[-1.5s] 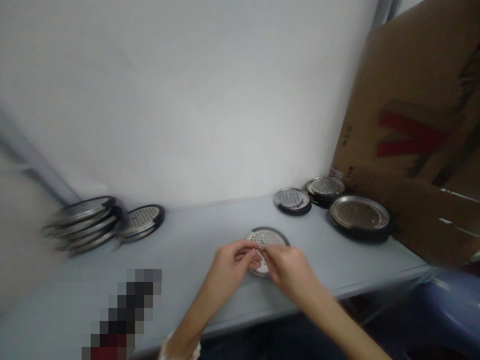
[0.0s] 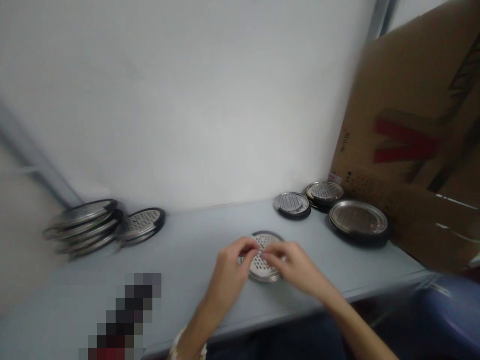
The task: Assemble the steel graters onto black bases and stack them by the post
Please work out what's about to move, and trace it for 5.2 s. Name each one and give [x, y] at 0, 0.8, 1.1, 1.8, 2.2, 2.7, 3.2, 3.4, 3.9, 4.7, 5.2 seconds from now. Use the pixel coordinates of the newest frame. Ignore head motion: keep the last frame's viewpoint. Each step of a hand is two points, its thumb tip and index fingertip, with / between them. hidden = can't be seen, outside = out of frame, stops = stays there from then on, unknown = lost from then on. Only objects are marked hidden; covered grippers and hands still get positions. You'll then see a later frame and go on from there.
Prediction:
steel grater assembled on black base: [265, 256] [257, 248] [255, 256] [256, 259] [256, 259] [257, 258] [257, 259] [257, 260] [253, 248] [141, 222] [136, 219]
left hand: [258, 250]/[262, 250] [245, 242]/[249, 236] [238, 249]/[238, 263] [247, 278]/[253, 279] [249, 280]/[255, 284] [249, 279]/[255, 287] [251, 278]/[257, 287] [254, 278]/[259, 286] [241, 263]/[249, 249] [128, 232]/[123, 236] [146, 218]/[135, 230]
right hand: [263, 253]/[262, 262] [277, 231]/[274, 240] [268, 238]/[269, 248] [261, 277]/[256, 283] [264, 280]/[258, 285] [264, 282]/[256, 286] [267, 281]/[256, 286] [269, 280]/[263, 286] [259, 270]/[249, 273] [292, 277]/[290, 280] [298, 244]/[293, 232]

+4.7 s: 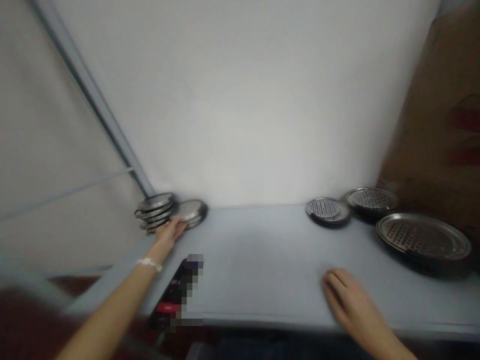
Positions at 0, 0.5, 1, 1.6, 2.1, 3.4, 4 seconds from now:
round black base: [329, 218] [329, 218] [328, 219] [285, 255] [287, 254] [307, 252] [310, 248]
perforated steel grater lid: [328, 209] [328, 209] [323, 210] [278, 248] [278, 247] [294, 248] [280, 252]
small perforated disc: [324, 208] [324, 208] [319, 209] [273, 247] [272, 246] [246, 248] [240, 245]
left hand: [182, 218]/[179, 221] [195, 208]/[188, 216] [236, 263]/[223, 279] [257, 243]/[261, 234] [257, 240]/[263, 239] [229, 237]/[230, 244] [270, 256]/[268, 261]
right hand: [324, 285]/[321, 287] [332, 252]/[327, 239] [323, 235]/[322, 225] [310, 274]/[293, 254] [311, 270]/[298, 236] [320, 244]/[315, 242] [322, 249]/[316, 237]

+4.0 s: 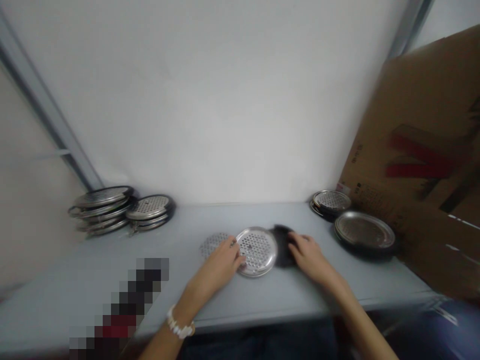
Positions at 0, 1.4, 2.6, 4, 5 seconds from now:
round black base: [282, 246] [305, 249] stops
perforated steel grater lid: [256, 251] [245, 244] [291, 210] [285, 216] [292, 229]
left hand: [244, 256]/[242, 261] [225, 231]/[232, 224] [283, 357]/[293, 339] outside [246, 261]/[245, 266]
right hand: [292, 246]/[287, 235] [272, 254]/[267, 242] [305, 225]/[303, 229] [299, 225]/[298, 233] [305, 230]/[304, 221]

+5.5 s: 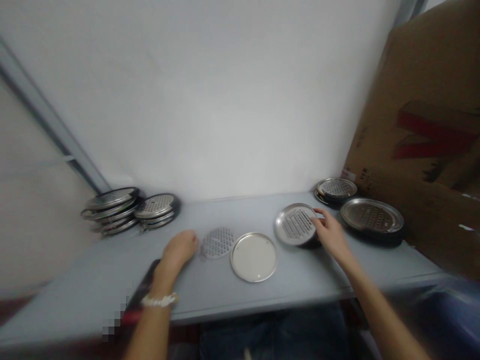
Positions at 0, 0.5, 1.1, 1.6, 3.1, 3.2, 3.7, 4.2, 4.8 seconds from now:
perforated steel grater lid: [296, 225] [292, 227] [297, 228] [298, 226] [274, 234] [261, 240] [253, 254] [254, 256] [253, 252]
small perforated disc: [218, 242] [223, 239] [230, 236] [255, 257] [252, 258] [252, 258] hidden hidden hidden
left hand: [195, 240]/[196, 244] [227, 257]/[226, 232] [232, 246]/[230, 226] [254, 271]/[259, 242] [237, 220]/[243, 222] [239, 221]/[245, 224] [241, 239]/[246, 230] [242, 251]/[251, 234] [248, 274]/[247, 235]
right hand: [311, 217]/[310, 211] [312, 217]/[307, 213] [314, 215]/[310, 212] [314, 215]/[311, 211] [295, 230]/[287, 221] [287, 240]/[274, 230] [268, 272]/[255, 262] [269, 280]/[258, 253] [264, 276]/[254, 250]

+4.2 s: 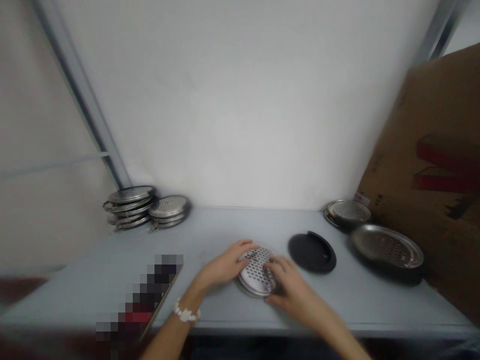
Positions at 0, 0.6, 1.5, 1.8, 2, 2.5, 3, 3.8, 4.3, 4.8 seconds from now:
round black base: [312, 252] [312, 252] [301, 253] [285, 265] [283, 265] [280, 265] [278, 261] [288, 244] [282, 260] [280, 259]
perforated steel grater lid: [259, 270] [258, 266] [260, 265] [270, 263] [270, 263] [272, 264] [274, 260] [278, 236] [279, 258] [281, 257]
left hand: [247, 263]/[258, 246] [252, 289]/[254, 247] [252, 297]/[254, 247] [264, 298]/[262, 245] [272, 297]/[267, 246] [270, 295]/[268, 247] [267, 284]/[264, 252] [269, 256]/[263, 260] [278, 272]/[277, 250] [274, 278]/[273, 249]
right hand: [273, 299]/[263, 268] [268, 294]/[260, 264] [316, 244]/[311, 234] [297, 250]/[290, 244] [290, 253]/[286, 247] [293, 253]/[286, 246] [292, 243]/[287, 242] [290, 246]/[293, 257] [286, 264]/[278, 255] [289, 261]/[281, 250]

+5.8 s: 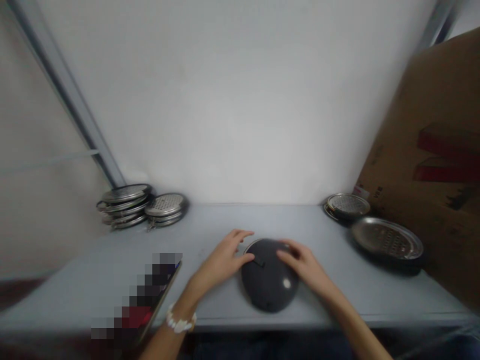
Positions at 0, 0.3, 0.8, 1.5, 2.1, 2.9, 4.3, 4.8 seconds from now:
round black base: [269, 274] [269, 276] [256, 250] stops
small metal clip: hidden hidden hidden hidden hidden [280, 248] [275, 254] [273, 255]
left hand: [252, 254]/[256, 237] [259, 267]/[258, 261] [234, 248]/[236, 245] [206, 268]/[216, 260] [275, 260]/[269, 255] [198, 252]/[205, 250] [280, 253]/[273, 256] [280, 250]/[274, 256]
right hand: [278, 252]/[275, 245] [278, 251]/[278, 245] [285, 248]/[284, 240] [280, 250]/[277, 246] [268, 271]/[262, 263] [278, 252]/[273, 243] [280, 263]/[270, 264] [280, 263]/[271, 261]

